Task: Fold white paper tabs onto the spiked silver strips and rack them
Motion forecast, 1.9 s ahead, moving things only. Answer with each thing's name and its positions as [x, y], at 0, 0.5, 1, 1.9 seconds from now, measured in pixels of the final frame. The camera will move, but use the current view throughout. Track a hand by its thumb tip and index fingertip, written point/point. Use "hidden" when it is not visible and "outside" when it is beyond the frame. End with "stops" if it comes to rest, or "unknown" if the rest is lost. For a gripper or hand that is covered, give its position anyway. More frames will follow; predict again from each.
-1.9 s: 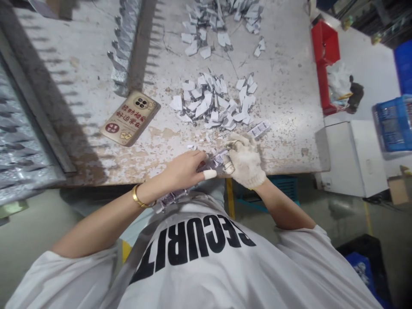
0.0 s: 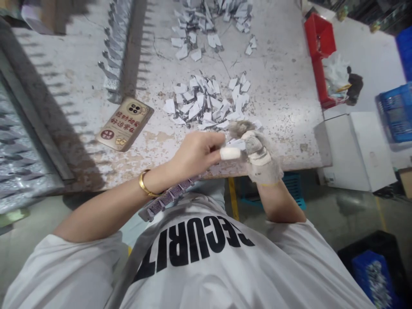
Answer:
left hand: [244, 153]/[210, 160] [216, 153]/[202, 153] [202, 160]/[197, 161] [205, 127]/[203, 123]

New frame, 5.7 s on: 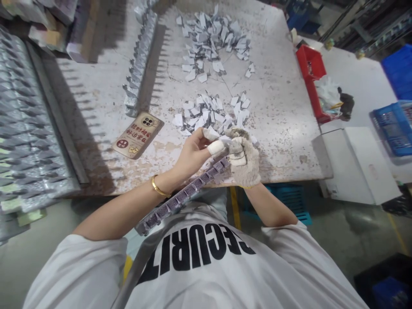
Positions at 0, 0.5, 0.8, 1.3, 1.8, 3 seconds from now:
left hand: [227, 146]/[214, 143] [227, 143]/[214, 139] [228, 150]/[217, 150] [199, 153]/[195, 156] [198, 155]/[197, 158] [228, 135]/[231, 132]

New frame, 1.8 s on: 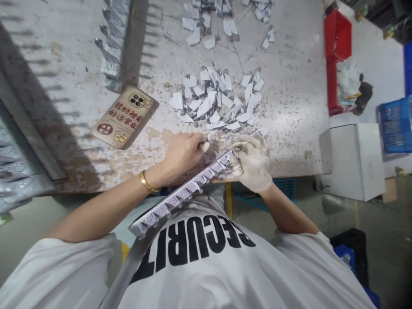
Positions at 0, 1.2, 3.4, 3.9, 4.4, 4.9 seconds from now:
white paper tab: hidden hidden [247, 129] [253, 144] [244, 148] hidden
left hand: [200, 147]/[198, 151] [237, 125]/[241, 123] [245, 141]/[231, 139] [261, 155]/[228, 155] [243, 167]/[230, 153] [233, 180]/[216, 168]

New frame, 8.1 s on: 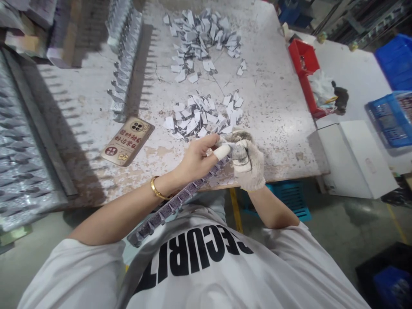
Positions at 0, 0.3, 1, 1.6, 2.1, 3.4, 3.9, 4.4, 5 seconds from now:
long spiked silver strip: hidden hidden [189, 192] [186, 193] [187, 195] hidden [199, 185] [192, 189] [187, 200]
white paper tab: [227, 143] [229, 142] [239, 147] hidden hidden hidden hidden hidden hidden
white paper tab: hidden hidden hidden hidden hidden [244, 139] [249, 141] [241, 149] hidden
left hand: [238, 152]/[217, 158] [233, 149]/[223, 149] [244, 149]/[229, 156] [208, 161]/[204, 161] [208, 137]/[210, 131] [238, 145]/[222, 155] [252, 145]/[227, 153] [234, 157]/[222, 153] [218, 180]/[217, 169]

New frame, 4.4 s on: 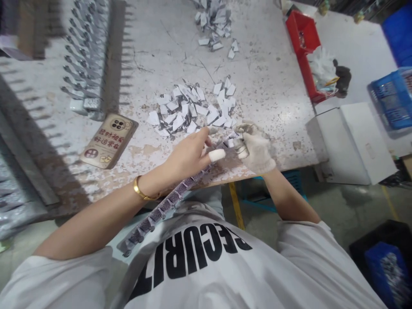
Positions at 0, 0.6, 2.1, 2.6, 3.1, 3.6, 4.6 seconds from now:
long spiked silver strip: [182, 189] [178, 200] [178, 200] [178, 199] [176, 200] [169, 209] [169, 206]
left hand: [224, 154]/[212, 149] [210, 177]/[208, 165] [208, 179]/[209, 165] [207, 178]/[209, 163] [204, 179]/[206, 167] [201, 186]/[200, 177] [203, 179]/[199, 175]
right hand: [233, 141]/[233, 139] [226, 141]/[225, 138] [226, 141]/[225, 141] [228, 140]/[226, 138] [227, 141]/[225, 142] [211, 134]/[210, 128] [197, 129]/[203, 130]

